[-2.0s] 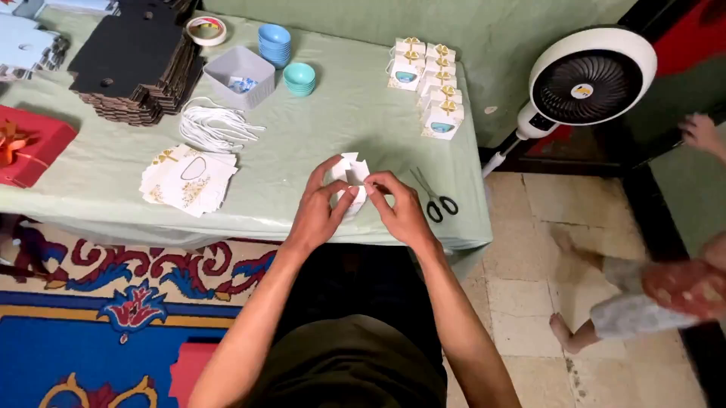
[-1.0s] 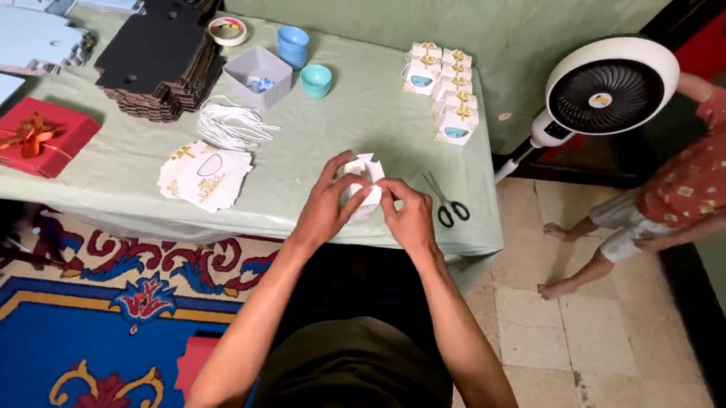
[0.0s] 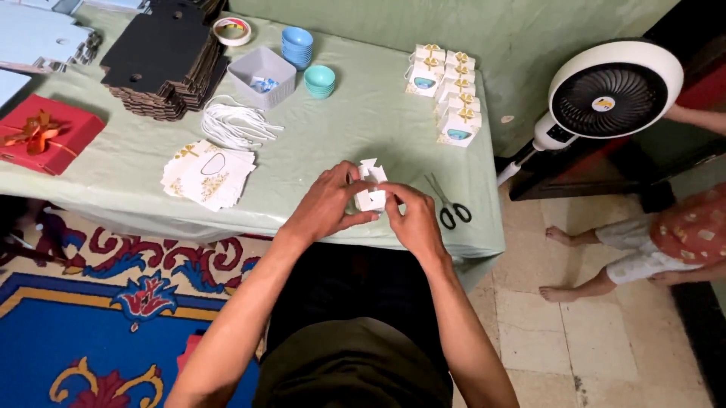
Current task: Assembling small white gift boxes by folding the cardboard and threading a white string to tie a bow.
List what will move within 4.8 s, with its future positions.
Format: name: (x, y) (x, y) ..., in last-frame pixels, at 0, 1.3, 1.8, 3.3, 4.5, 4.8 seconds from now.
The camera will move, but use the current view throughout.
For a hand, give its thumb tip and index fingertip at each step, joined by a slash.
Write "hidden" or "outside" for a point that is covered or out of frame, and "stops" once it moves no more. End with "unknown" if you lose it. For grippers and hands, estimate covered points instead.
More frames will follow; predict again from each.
left hand: (374, 218)/(372, 191) (367, 221)/(370, 187) (368, 221)/(369, 191) (366, 217)/(367, 195) (377, 215)/(375, 192) (363, 176)/(357, 163)
right hand: (388, 194)/(375, 185) (379, 198)/(379, 194) (380, 199)/(379, 195) (374, 216)/(367, 195) (380, 218)/(374, 198) (373, 217)/(367, 200)

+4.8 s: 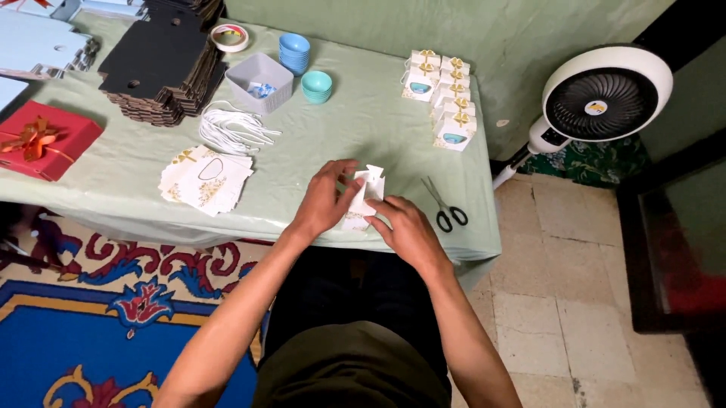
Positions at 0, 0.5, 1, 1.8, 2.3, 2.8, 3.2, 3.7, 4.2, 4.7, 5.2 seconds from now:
left hand: (360, 180)/(354, 166) (356, 183)/(356, 172) (368, 190)/(357, 177) (368, 191)/(359, 182) (367, 191)/(359, 185) (364, 193)/(358, 185) (364, 193)/(360, 184) (365, 192)/(363, 184) (370, 194)/(368, 187) (373, 195)/(372, 188) (366, 179)/(364, 170)
right hand: (370, 221)/(364, 203) (376, 186)/(384, 173) (381, 185)/(379, 169) (380, 187)/(373, 175) (383, 192)/(375, 183) (384, 193)/(372, 185) (381, 196)/(370, 187) (380, 193)/(376, 182) (377, 191)/(378, 182) (382, 191)/(383, 178) (379, 190)/(381, 175)

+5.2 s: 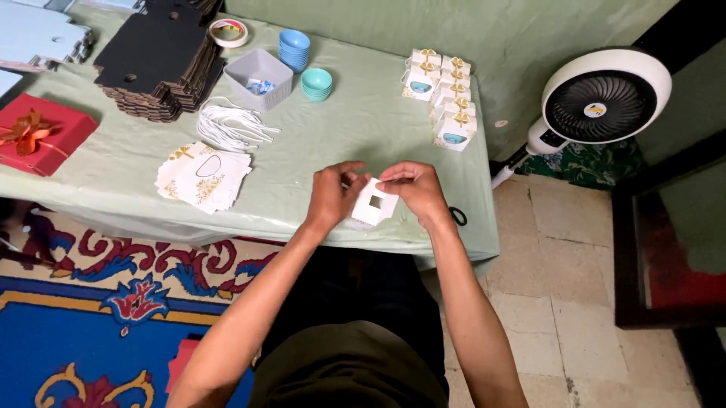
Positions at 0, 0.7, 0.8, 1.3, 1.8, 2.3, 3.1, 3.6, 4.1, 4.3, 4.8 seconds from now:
small white cardboard gift box: (373, 203) (376, 202) (377, 202) (376, 204) (377, 204) (377, 195) (382, 191) stops
left hand: (366, 178)/(364, 169) (369, 181)/(367, 178) (366, 180)/(366, 179) (372, 179)/(372, 176) (369, 180)/(374, 177) (385, 185)/(373, 162) (389, 214)/(374, 176) (388, 215)/(369, 185) (391, 212)/(369, 183) stops
right hand: (379, 189)/(381, 174) (380, 182)/(382, 166) (379, 178)/(383, 164) (385, 180)/(392, 167) (382, 177)/(388, 166) (394, 174)/(397, 165) (385, 193)/(387, 185) (393, 180)/(390, 171) (391, 189)/(392, 174) (391, 190)/(389, 176) (392, 180)/(391, 175)

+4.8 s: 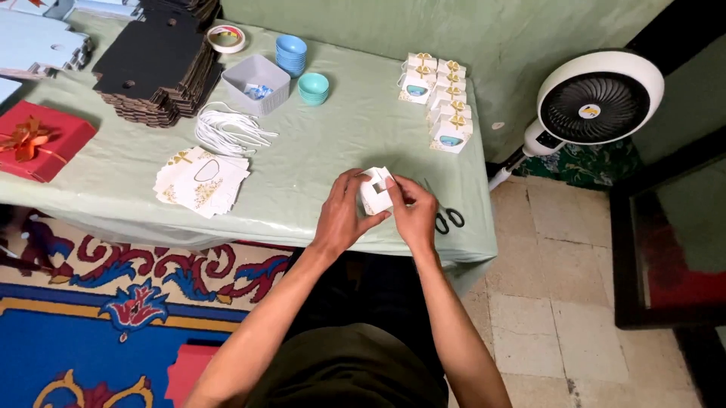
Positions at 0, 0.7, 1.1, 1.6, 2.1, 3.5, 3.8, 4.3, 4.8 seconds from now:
small white cardboard gift box: (377, 192) (379, 197) (381, 193) (376, 192) (379, 195) (381, 201) (384, 208) (386, 203) (383, 195)
left hand: (385, 215)/(369, 180) (389, 222)/(376, 180) (388, 217)/(373, 178) (389, 215)/(372, 175) (389, 219)/(372, 176) (385, 227)/(384, 180) (387, 234)/(390, 186) (390, 230)/(385, 182) (391, 219)/(381, 180)
right hand: (389, 182)/(388, 177) (387, 187)/(389, 186) (401, 181)/(401, 178) (389, 194)/(386, 177) (376, 196)/(390, 178) (388, 204)/(388, 188) (398, 215)/(395, 206) (392, 208)/(390, 200) (392, 196)/(388, 178)

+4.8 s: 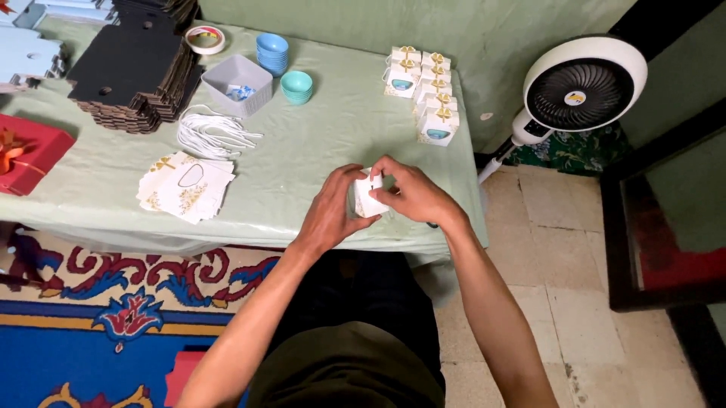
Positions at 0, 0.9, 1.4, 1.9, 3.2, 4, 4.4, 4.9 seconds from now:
left hand: (378, 217)/(366, 179) (376, 214)/(357, 183) (376, 214)/(361, 184) (378, 216)/(362, 188) (380, 215)/(363, 188) (379, 219)/(363, 192) stops

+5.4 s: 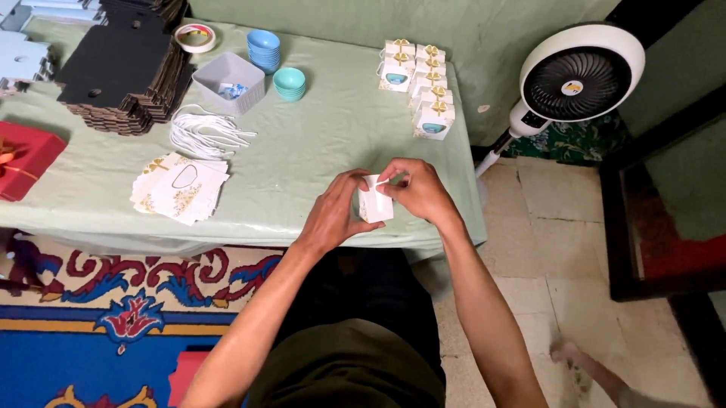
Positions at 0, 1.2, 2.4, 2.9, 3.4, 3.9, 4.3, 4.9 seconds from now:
small white cardboard gift box: (375, 198) (370, 185) (365, 181) (364, 180) (361, 178) (355, 183) (358, 191) (353, 201)
left hand: (379, 224)/(364, 192) (378, 211)/(359, 177) (380, 207)/(356, 175) (377, 206)/(354, 175) (378, 203)/(354, 173) (336, 152)/(344, 157) (323, 145)/(349, 177) (343, 180)/(335, 176)
right hand: (384, 190)/(380, 180) (375, 161)/(378, 152) (373, 180)/(378, 171) (374, 180)/(378, 171) (374, 187)/(380, 172) (380, 199)/(381, 165) (367, 186)/(365, 184) (368, 186)/(367, 190)

